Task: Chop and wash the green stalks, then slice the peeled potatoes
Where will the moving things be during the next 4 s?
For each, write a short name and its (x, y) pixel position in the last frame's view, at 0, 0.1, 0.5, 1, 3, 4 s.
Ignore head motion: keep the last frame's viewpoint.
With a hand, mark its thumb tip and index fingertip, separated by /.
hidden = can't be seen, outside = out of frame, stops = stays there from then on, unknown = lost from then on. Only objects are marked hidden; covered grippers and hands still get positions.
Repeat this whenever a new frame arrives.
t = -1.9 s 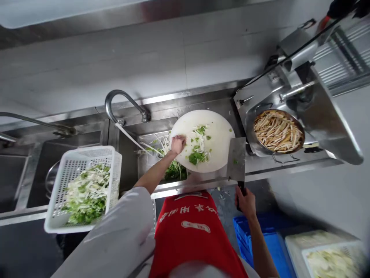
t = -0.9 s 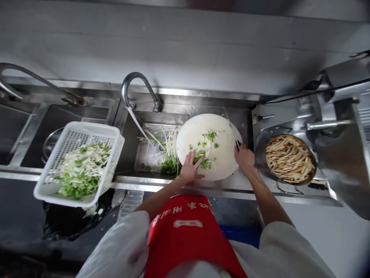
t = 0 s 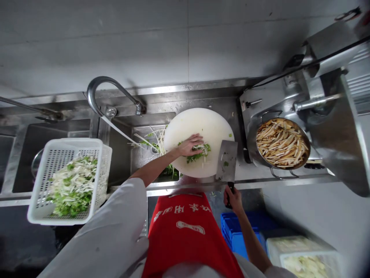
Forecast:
steel cleaver with black handle: (227, 166) (223, 164) (188, 146) (55, 190) (205, 149) (205, 149)
handful of chopped greens: (198, 151) (198, 149) (181, 147) (2, 209) hidden hidden
bunch of leafy white celery stalks: (162, 148) (162, 148) (162, 148) (162, 148) (158, 150) (150, 150)
left hand: (201, 150)/(205, 143) (201, 156)/(204, 144) (193, 150)/(191, 141) (47, 185)/(40, 179) (142, 139)/(141, 141) (147, 144)/(151, 144)
right hand: (225, 183)/(227, 193) (220, 182)/(221, 192) (186, 172)/(190, 179) (78, 207)/(88, 208) (166, 159)/(169, 155) (146, 142)/(149, 142)

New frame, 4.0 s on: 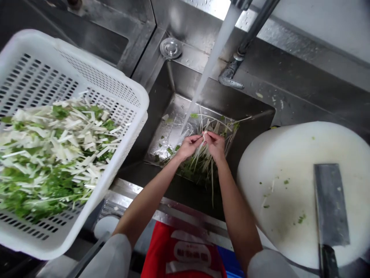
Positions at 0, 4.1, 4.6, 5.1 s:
bunch of leafy white celery stalks: (205, 151) (180, 117) (187, 150) (180, 152)
left hand: (205, 138)/(205, 139) (188, 135)/(188, 132) (192, 138)/(194, 142) (182, 141)/(186, 145)
right hand: (205, 133)/(202, 133) (198, 114)/(201, 119) (189, 131)/(183, 130) unknown

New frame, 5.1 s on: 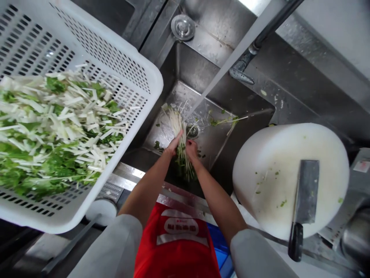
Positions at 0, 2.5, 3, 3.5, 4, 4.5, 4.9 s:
steel cleaver with black handle: (305, 201) (305, 201) (305, 201) (297, 192) (363, 226) (343, 216) (338, 215)
bunch of leafy white celery stalks: (182, 141) (190, 136) (207, 162) (263, 172) (288, 189) (288, 194) (286, 191)
left hand: (184, 130)/(186, 135) (204, 151)/(199, 139) (223, 171)/(219, 148) (260, 194)/(271, 180) (292, 199)/(297, 179) (287, 214)/(309, 185) (346, 184)/(330, 176)

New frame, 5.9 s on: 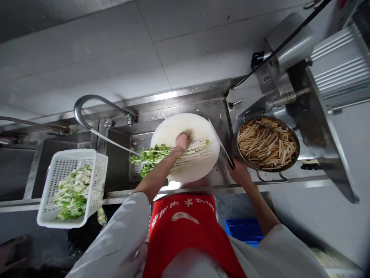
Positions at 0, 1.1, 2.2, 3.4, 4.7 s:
steel cleaver with black handle: (220, 142) (221, 145) (222, 147) (214, 144) (199, 159)
bunch of leafy white celery stalks: (173, 156) (173, 158) (172, 156) (167, 160) (166, 166)
left hand: (189, 140)/(189, 140) (194, 155)/(195, 149) (188, 157)/(183, 142) (175, 152)/(175, 151) (173, 174)/(164, 157)
right hand: (228, 164)/(229, 165) (227, 166)/(229, 168) (227, 169)/(229, 172) (222, 165)/(224, 166) (203, 186)/(202, 168)

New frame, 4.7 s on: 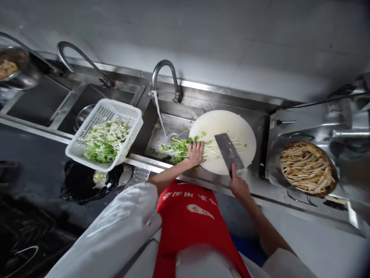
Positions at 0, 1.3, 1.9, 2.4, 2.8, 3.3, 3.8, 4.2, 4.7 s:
steel cleaver with black handle: (230, 154) (215, 152) (221, 155) (242, 155) (258, 155) (247, 139) (243, 137) (238, 131) (232, 134)
bunch of leafy white celery stalks: (199, 149) (196, 150) (196, 149) (198, 147) (212, 150) (201, 146) (201, 146) (200, 146) (197, 146)
left hand: (204, 158)/(201, 140) (197, 161)/(191, 139) (188, 144)/(186, 136) (221, 156)/(223, 157) (228, 140)/(229, 137) (215, 158)/(210, 136) (215, 150)/(213, 137) (214, 150)/(213, 138) (213, 154)/(207, 137)
right hand: (231, 178)/(234, 163) (220, 178)/(222, 162) (226, 179)/(229, 164) unknown

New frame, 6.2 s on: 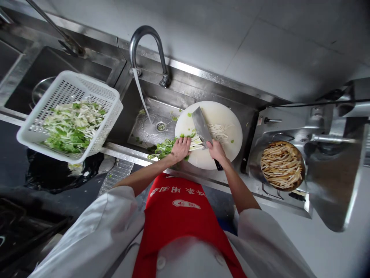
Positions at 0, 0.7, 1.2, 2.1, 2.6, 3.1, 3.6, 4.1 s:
steel cleaver with black handle: (203, 131) (201, 127) (193, 128) (196, 136) (199, 131) (185, 134) (193, 139) (184, 142)
bunch of leafy white celery stalks: (188, 144) (193, 139) (193, 139) (194, 138) (197, 138) (202, 136) (206, 135) (205, 135)
left hand: (191, 149)/(191, 136) (192, 150)/(188, 133) (189, 149)/(185, 136) (192, 150)/(184, 136) (190, 149)/(190, 140) (186, 152)/(188, 145) (189, 144)/(190, 145) (183, 148)/(184, 148)
right hand: (208, 141)/(208, 144) (207, 141)/(208, 143) (201, 145)/(202, 146) (206, 153)/(208, 155) (205, 146)/(207, 148) (193, 149)/(194, 150) (201, 156)/(203, 156) (193, 157)/(194, 158)

